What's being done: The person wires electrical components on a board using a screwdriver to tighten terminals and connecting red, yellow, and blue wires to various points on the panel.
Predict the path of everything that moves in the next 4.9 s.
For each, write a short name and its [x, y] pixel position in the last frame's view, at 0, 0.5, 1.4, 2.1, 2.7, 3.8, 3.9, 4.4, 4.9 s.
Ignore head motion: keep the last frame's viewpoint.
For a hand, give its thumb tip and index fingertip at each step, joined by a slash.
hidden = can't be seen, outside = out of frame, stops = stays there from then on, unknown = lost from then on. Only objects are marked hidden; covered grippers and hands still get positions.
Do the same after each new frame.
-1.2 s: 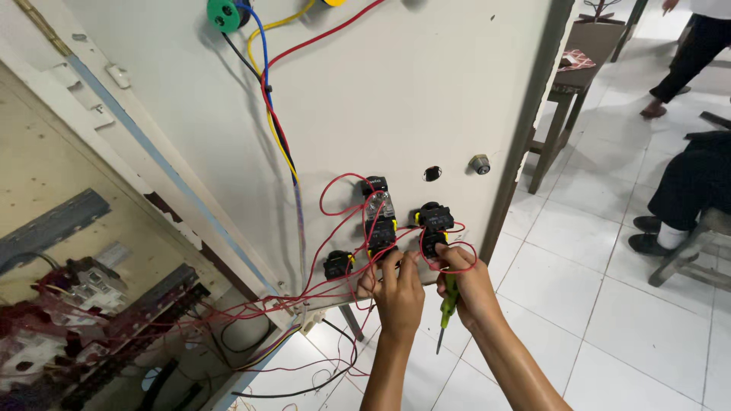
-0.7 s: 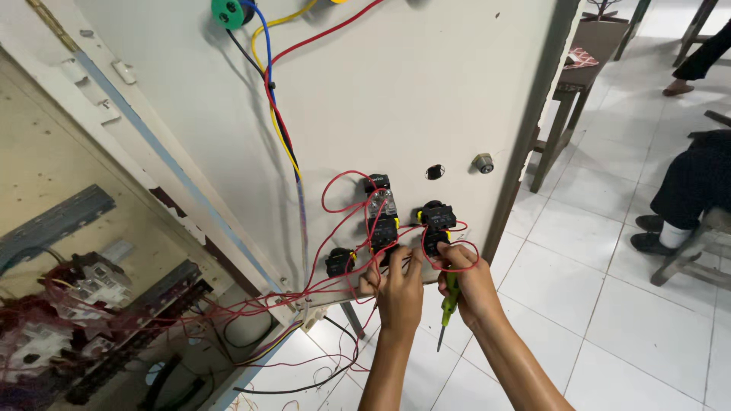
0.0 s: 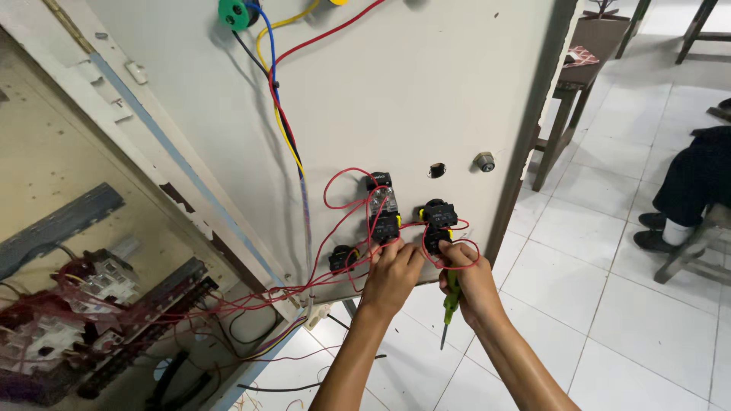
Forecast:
green-handled screwdriver: [451, 300] [451, 305] [471, 298] [473, 290] [466, 285] [468, 277] [462, 275] [462, 269] [466, 280]
thin red wire: [376, 252] [375, 250] [377, 248] [377, 241] stops
left hand: [413, 253]/[418, 255] [420, 250]/[430, 246] [417, 241]/[429, 235] [418, 237]/[426, 233] [416, 236]/[427, 232] [416, 237]/[427, 233] [417, 239]/[427, 233] [424, 234]/[426, 233] [424, 236]/[425, 234]
right hand: [440, 243]/[441, 257] [439, 248]/[440, 261] [469, 335]/[490, 342] [470, 309]/[486, 309] [465, 295]/[482, 295] [474, 298]/[476, 286] [469, 292]/[469, 281] [472, 286]/[468, 277] [464, 303]/[474, 278]

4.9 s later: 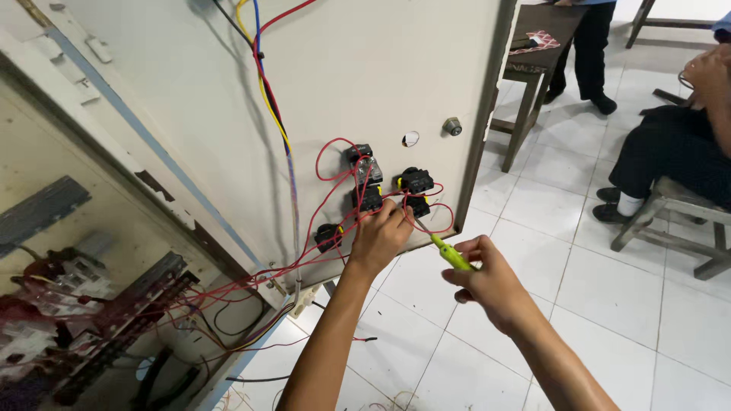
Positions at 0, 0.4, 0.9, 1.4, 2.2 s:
right hand: [450, 276]/[458, 253] [451, 249]/[453, 264] [443, 257]/[447, 256] [452, 261]/[453, 246] [443, 258]/[453, 257]

